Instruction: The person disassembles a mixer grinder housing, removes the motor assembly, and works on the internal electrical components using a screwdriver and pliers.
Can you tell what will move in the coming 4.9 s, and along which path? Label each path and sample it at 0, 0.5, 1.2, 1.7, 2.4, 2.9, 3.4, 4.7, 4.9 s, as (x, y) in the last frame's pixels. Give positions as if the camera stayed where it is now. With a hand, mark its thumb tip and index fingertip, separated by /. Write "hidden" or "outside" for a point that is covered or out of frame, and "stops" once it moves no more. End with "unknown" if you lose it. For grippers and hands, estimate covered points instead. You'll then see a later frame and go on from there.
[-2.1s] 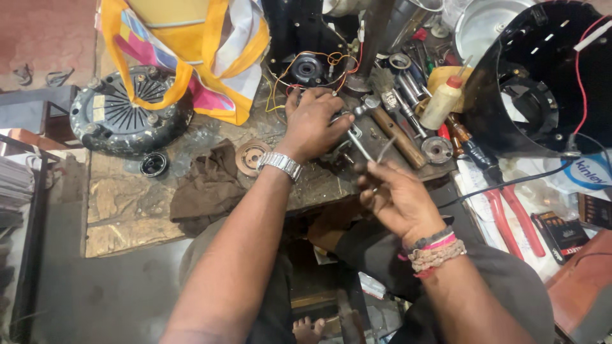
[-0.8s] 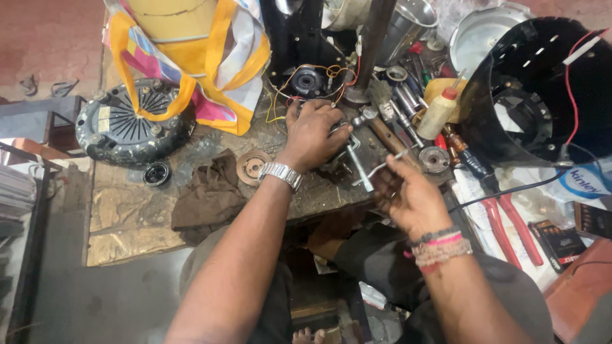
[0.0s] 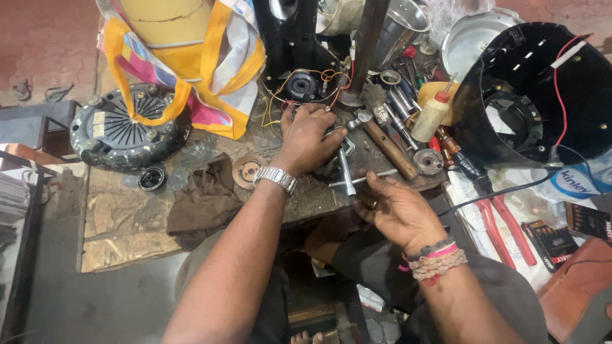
silver T-handle socket wrench: (348, 178) (348, 178) (364, 171) (362, 164) (363, 170) stops
right hand: (374, 177)/(369, 178) (358, 182)/(348, 185) (383, 172)/(371, 172) (365, 178)/(372, 158) (368, 184)/(378, 149) (377, 183)/(376, 161) (376, 181)/(372, 165) (389, 162)/(386, 153) (393, 164)/(387, 161)

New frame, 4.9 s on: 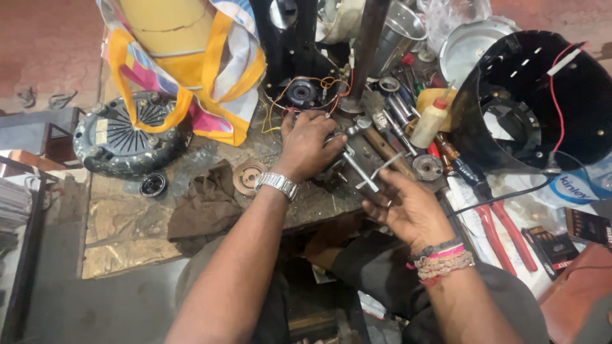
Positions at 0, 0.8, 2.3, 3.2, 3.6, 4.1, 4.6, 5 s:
silver T-handle socket wrench: (365, 178) (362, 175) (363, 174) (357, 182) (365, 185) (357, 170) (390, 158) (391, 160)
left hand: (345, 143)/(334, 136) (345, 142)/(334, 135) (339, 182)/(355, 159) (341, 177)/(346, 166) (340, 174)/(347, 165) (342, 173)/(347, 146) (341, 176)/(342, 152) (342, 174)/(335, 150)
right hand: (391, 172)/(385, 169) (372, 179)/(364, 167) (363, 191)/(362, 178) (362, 195)/(363, 175) (391, 173)/(428, 144) (368, 194)/(358, 179) (393, 179)/(387, 167) (394, 178)/(388, 169)

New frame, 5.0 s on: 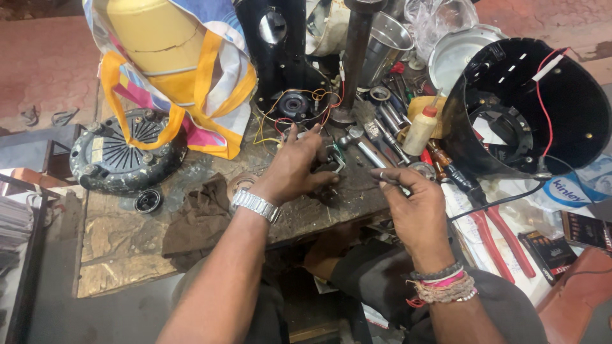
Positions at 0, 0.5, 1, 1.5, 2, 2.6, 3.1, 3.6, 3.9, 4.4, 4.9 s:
silver T-handle socket wrench: (379, 164) (377, 163) (377, 163) (378, 162) (380, 160) (381, 160) (380, 158) (375, 168) (362, 190) stops
left hand: (332, 180)/(324, 156) (331, 182)/(333, 153) (322, 168)/(332, 156) (333, 172)/(334, 164) (327, 174)/(331, 165) (331, 171)/(334, 167) (328, 175)/(334, 165) (328, 180)/(336, 160) (323, 178)/(334, 155) (322, 173)/(333, 153) (318, 172)/(332, 155)
right hand: (382, 183)/(376, 173) (382, 182)/(375, 172) (382, 183)/(375, 173) (385, 180)/(377, 170) (386, 180)/(378, 170) (388, 180)/(380, 170) (387, 178)/(379, 169) (383, 182)/(377, 170) (372, 186)/(361, 184) (377, 191)/(363, 189) (360, 210)/(349, 200)

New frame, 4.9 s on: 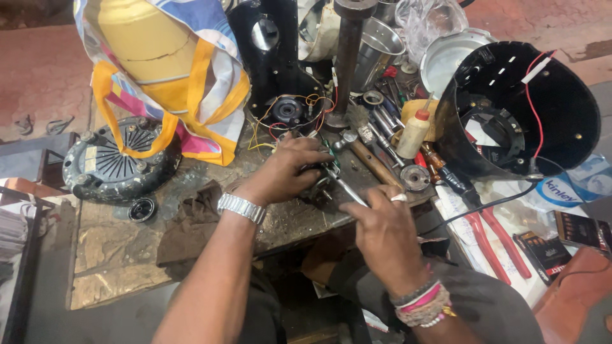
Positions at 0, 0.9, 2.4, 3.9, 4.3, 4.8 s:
silver T-handle socket wrench: (356, 197) (357, 197) (361, 197) (365, 185) (363, 192) (357, 197)
left hand: (315, 177)/(329, 160) (323, 180)/(331, 170) (325, 182)/(334, 173) (328, 180)/(334, 176) (327, 183)/(334, 172) (320, 176)/(327, 168)
right hand: (357, 215)/(346, 206) (366, 201)/(357, 192) (376, 191)/(352, 189) (380, 205)/(367, 194) (370, 199)/(364, 190) (367, 198)/(361, 195)

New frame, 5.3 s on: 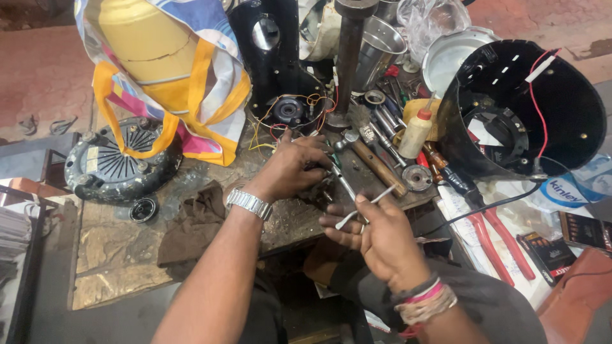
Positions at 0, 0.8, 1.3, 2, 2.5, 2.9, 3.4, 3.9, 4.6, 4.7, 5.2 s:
silver T-handle socket wrench: (352, 195) (353, 198) (353, 196) (350, 195) (382, 180) (364, 187) (367, 182) (373, 183) (356, 196) stops
left hand: (320, 176)/(328, 169) (320, 177)/(328, 169) (318, 176)/(330, 169) (318, 178)/(329, 171) (323, 181)/(332, 174) (324, 179)/(335, 174) (326, 178)/(331, 173) (325, 177)/(335, 158) (321, 176)/(330, 170) stops
right hand: (365, 196)/(354, 195) (368, 197)/(355, 205) (359, 212)/(344, 202) (364, 217)/(352, 208) (389, 205)/(377, 192) (374, 194)/(367, 188) (381, 188)/(372, 182) (388, 181)/(375, 176) (367, 198)/(355, 199) stops

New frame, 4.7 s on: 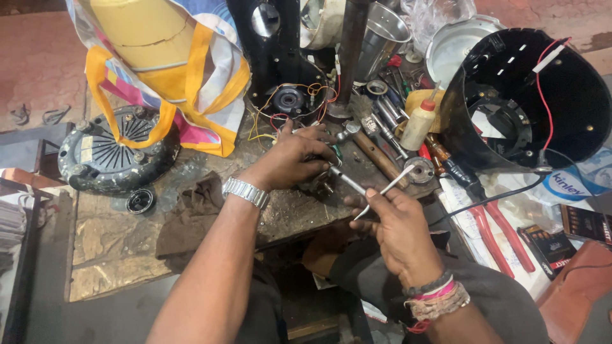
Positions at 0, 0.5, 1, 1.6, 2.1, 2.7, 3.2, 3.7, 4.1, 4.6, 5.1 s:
right hand: (373, 189)/(360, 191) (374, 190)/(358, 194) (359, 197)/(356, 188) (365, 203)/(364, 183) (355, 218)/(367, 163) (376, 194)/(454, 156) (381, 192)/(405, 168) (369, 199)/(380, 171) (357, 212)/(377, 171) (348, 221)/(349, 189) (376, 192)/(445, 155)

